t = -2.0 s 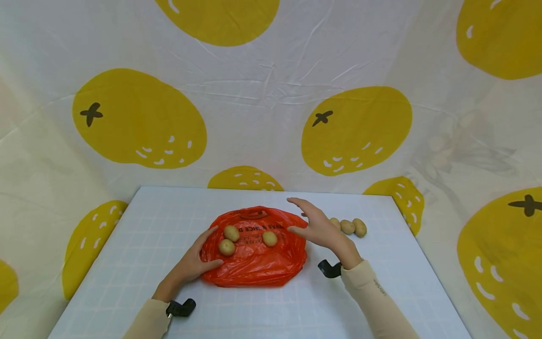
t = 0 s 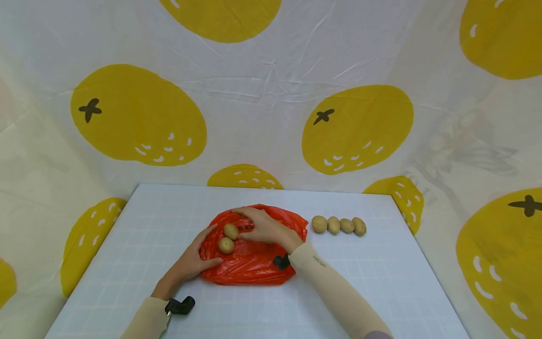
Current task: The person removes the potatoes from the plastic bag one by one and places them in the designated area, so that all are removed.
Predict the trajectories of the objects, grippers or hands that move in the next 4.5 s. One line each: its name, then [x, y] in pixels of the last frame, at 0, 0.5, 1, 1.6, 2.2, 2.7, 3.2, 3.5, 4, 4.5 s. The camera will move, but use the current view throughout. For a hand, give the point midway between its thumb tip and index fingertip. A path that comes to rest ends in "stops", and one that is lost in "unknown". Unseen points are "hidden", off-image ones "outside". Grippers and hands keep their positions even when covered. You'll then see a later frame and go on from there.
small yellow potato: [230, 231] [230, 231] [230, 231] [232, 231] [232, 231] [236, 228] [242, 226] [246, 225] [258, 223] [273, 216]
right hand: [233, 226] [230, 228] [230, 230] [229, 232] [229, 233] [233, 231] [240, 227] [243, 228] [255, 226] [271, 219]

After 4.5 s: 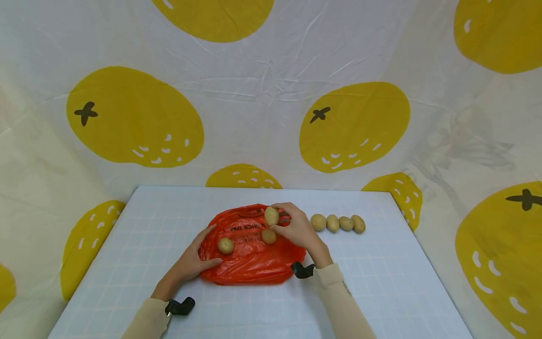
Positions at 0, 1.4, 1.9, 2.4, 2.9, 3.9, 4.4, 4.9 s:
small yellow potato: [271, 216] [312, 223] [316, 232] [318, 239] stops
right hand: [270, 219] [312, 226] [317, 235] [319, 242] [319, 244] [319, 242] [320, 240] [315, 229]

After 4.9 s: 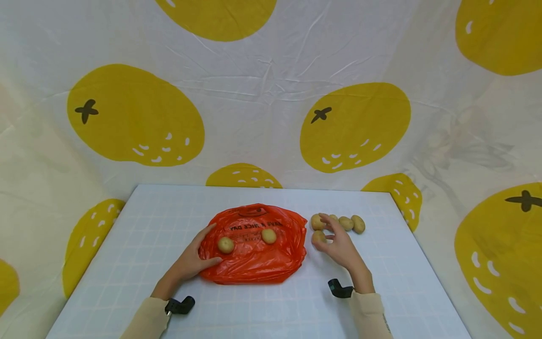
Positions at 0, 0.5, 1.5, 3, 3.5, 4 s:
right hand: [315, 229] [284, 223] [236, 226] [222, 242] [221, 248] [220, 247]

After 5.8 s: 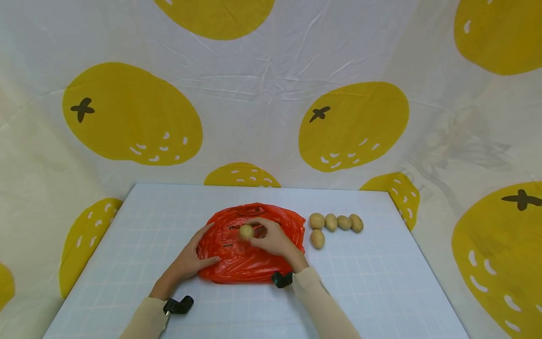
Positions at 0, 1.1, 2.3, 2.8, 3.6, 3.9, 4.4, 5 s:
small yellow potato: [246, 232] [272, 229] [304, 228] [311, 228] [323, 232] [325, 234] [330, 235] [333, 237]
right hand: [244, 234] [271, 231] [305, 229] [312, 229] [323, 232] [326, 236] [331, 236] [333, 238]

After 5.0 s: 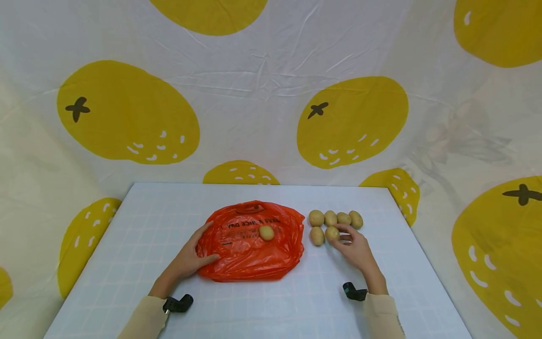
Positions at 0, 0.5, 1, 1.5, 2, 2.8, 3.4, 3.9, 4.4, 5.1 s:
right hand: [332, 236] [333, 236] [331, 236] [331, 235] [332, 234] [334, 225] [321, 213] [296, 208] [272, 212] [253, 216]

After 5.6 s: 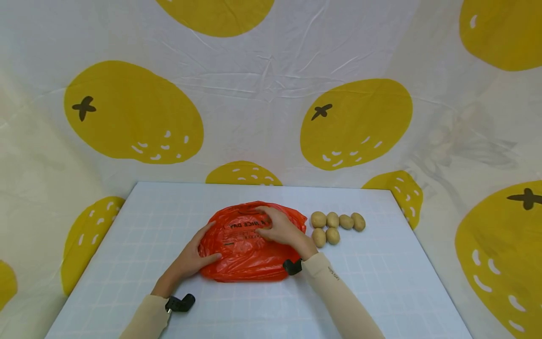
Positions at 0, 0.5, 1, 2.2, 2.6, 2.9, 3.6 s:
right hand: [254, 221] [257, 221] [260, 224] [260, 238] [259, 239] [259, 236] [263, 232]

